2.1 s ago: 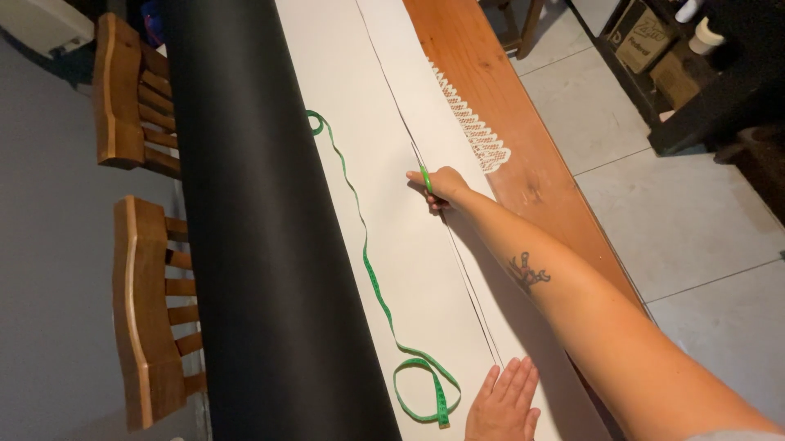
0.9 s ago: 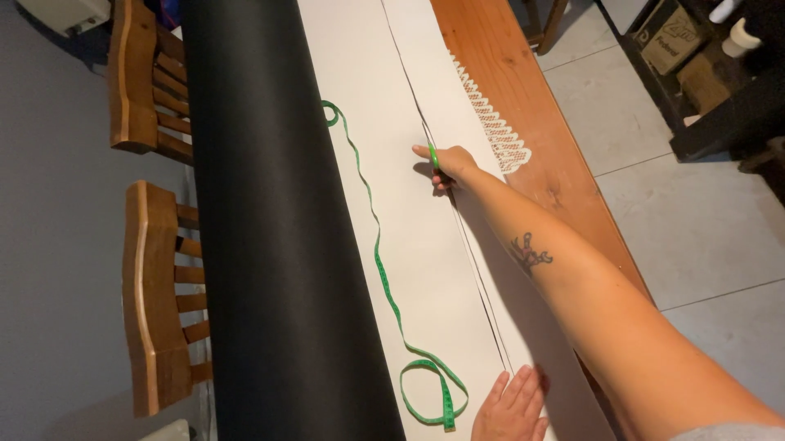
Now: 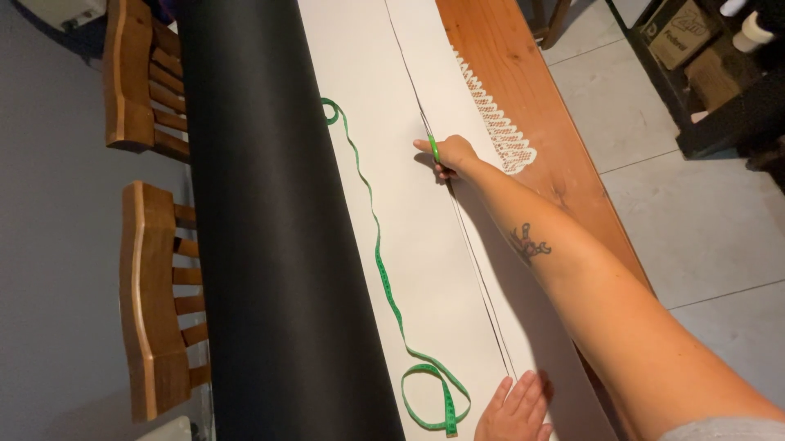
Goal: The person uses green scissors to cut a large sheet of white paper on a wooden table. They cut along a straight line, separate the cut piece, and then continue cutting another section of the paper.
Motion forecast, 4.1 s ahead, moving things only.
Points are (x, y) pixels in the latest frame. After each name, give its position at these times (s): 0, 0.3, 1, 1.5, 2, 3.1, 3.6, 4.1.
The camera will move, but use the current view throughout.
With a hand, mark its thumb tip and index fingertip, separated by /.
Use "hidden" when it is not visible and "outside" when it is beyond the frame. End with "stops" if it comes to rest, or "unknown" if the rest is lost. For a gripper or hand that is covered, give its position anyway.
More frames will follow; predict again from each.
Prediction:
green-handled scissors: (433, 145) (426, 137) (426, 135) (423, 125) (442, 175) hidden outside hidden
left hand: (551, 423)/(545, 393) (549, 421)/(544, 396) (549, 422)/(539, 401) (536, 410)/(550, 388) (554, 422)/(554, 382) (606, 381)/(540, 353) (583, 344)/(535, 322) (536, 199)/(484, 199)
right hand: (413, 144)/(439, 157) (408, 136)/(427, 154) (408, 133)/(433, 145) (404, 125)/(428, 140) (422, 172)/(445, 203) unknown

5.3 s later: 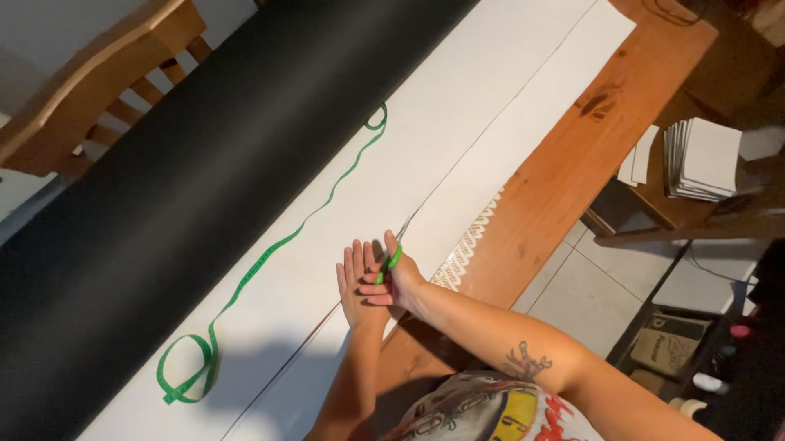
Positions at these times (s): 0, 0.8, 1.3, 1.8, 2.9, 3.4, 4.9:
green-handled scissors: (395, 252) (415, 217) (416, 214) (420, 209) (430, 198) (433, 192) (448, 174)
right hand: (391, 229)/(373, 267) (409, 198)/(396, 229) (407, 198)/(397, 227) (412, 192)/(402, 222) (421, 184)/(413, 213) (425, 177)/(416, 206) (444, 154)/(436, 186)

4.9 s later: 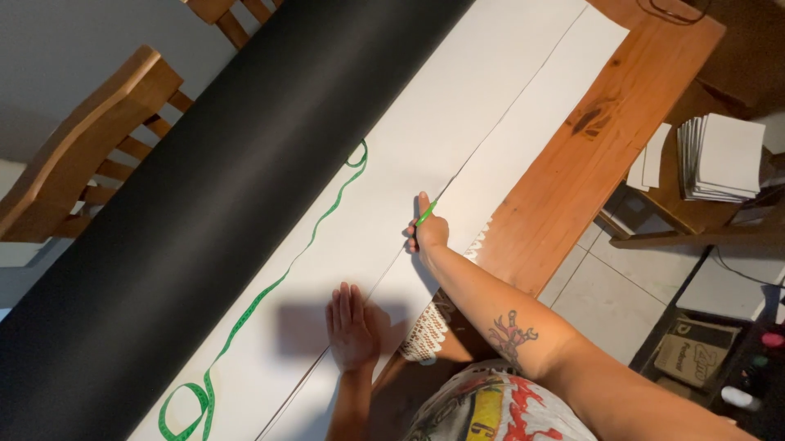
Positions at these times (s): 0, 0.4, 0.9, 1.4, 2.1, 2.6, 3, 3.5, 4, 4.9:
green-handled scissors: (428, 211) (432, 203) (437, 197) (442, 190) (447, 183) (452, 177) (452, 179) (450, 182) (447, 187) (457, 175)
left hand: (365, 309)/(354, 288) (366, 308)/(356, 288) (366, 309)/(356, 287) (367, 309)/(356, 286) (367, 309)/(356, 285) (367, 308)/(358, 284) (368, 311)/(355, 283) (377, 293)/(364, 276) (440, 227)/(425, 212) (437, 233)/(421, 206)
right hand: (423, 191)/(416, 224) (428, 181)/(420, 218) (431, 175)/(422, 211) (435, 170)/(427, 205) (440, 164)/(431, 199) (447, 158)/(438, 193) (446, 160)/(440, 191) (439, 168)/(434, 197) (441, 170)/(430, 199) (452, 159)/(442, 191)

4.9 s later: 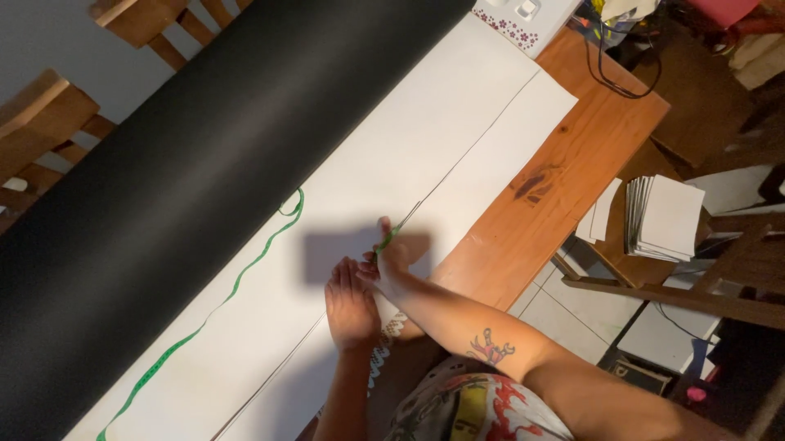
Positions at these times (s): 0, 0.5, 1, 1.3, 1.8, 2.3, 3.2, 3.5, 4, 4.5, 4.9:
green-handled scissors: (392, 233) (398, 230) (404, 224) (406, 218) (411, 209) (417, 204) (423, 201) (427, 195) (432, 188) (437, 182) (440, 182)
right hand: (388, 217)/(376, 248) (392, 214)/(380, 245) (395, 207)/(386, 239) (401, 197)/(388, 231) (407, 189)/(393, 224) (412, 184)/(400, 219) (417, 184)/(408, 214) (423, 174)/(410, 207) (428, 168)/(416, 203) (433, 162)/(422, 196) (435, 166)/(425, 195)

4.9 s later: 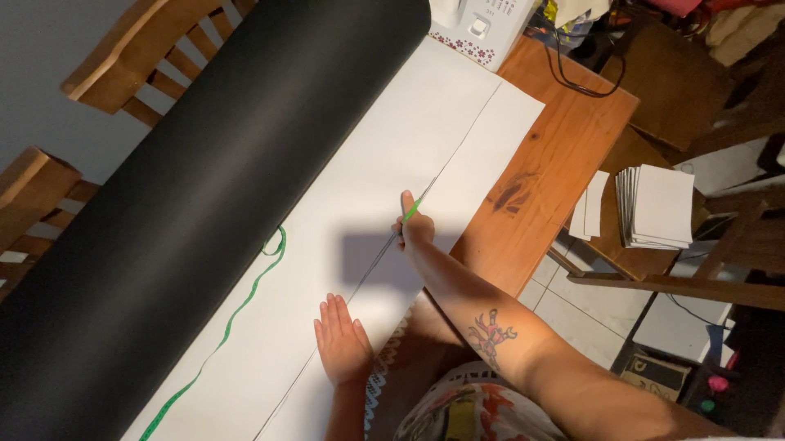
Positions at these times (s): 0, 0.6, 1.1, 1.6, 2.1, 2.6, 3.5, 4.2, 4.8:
green-handled scissors: (413, 208) (418, 202) (422, 200) (425, 196) (429, 188) (432, 184) (438, 178) (444, 168) (449, 159)
right hand: (407, 192)/(401, 223) (411, 186)/(405, 215) (415, 184)/(409, 215) (417, 180)/(412, 209) (422, 173)/(416, 202) (425, 167)/(419, 198) (432, 161)/(425, 191) (438, 150)/(430, 182) (444, 139)/(436, 166)

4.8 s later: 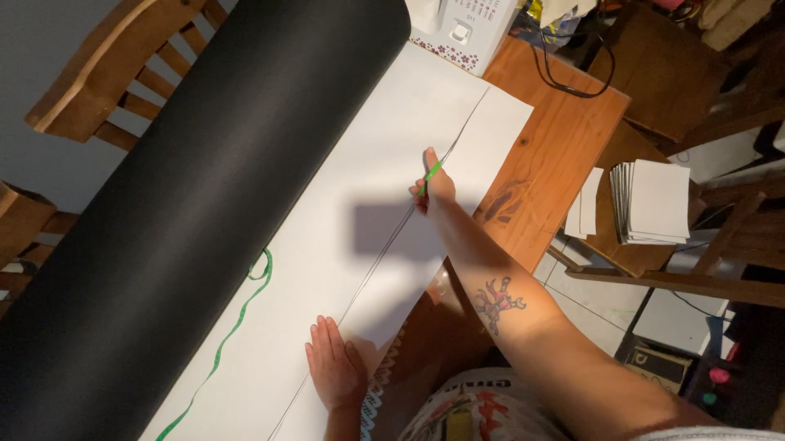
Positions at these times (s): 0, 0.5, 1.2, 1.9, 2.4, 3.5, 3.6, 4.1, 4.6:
green-handled scissors: (434, 169) (438, 165) (442, 159) (446, 160) (448, 151) (456, 139) (456, 140) (459, 131) (464, 124)
right hand: (429, 148)/(421, 177) (431, 145)/(423, 174) (434, 141)/(432, 176) (438, 144)/(435, 175) (440, 135)/(437, 169) (447, 123)/(444, 155) (446, 125)/(443, 157) (451, 116)/(446, 149) (455, 107)/(451, 142)

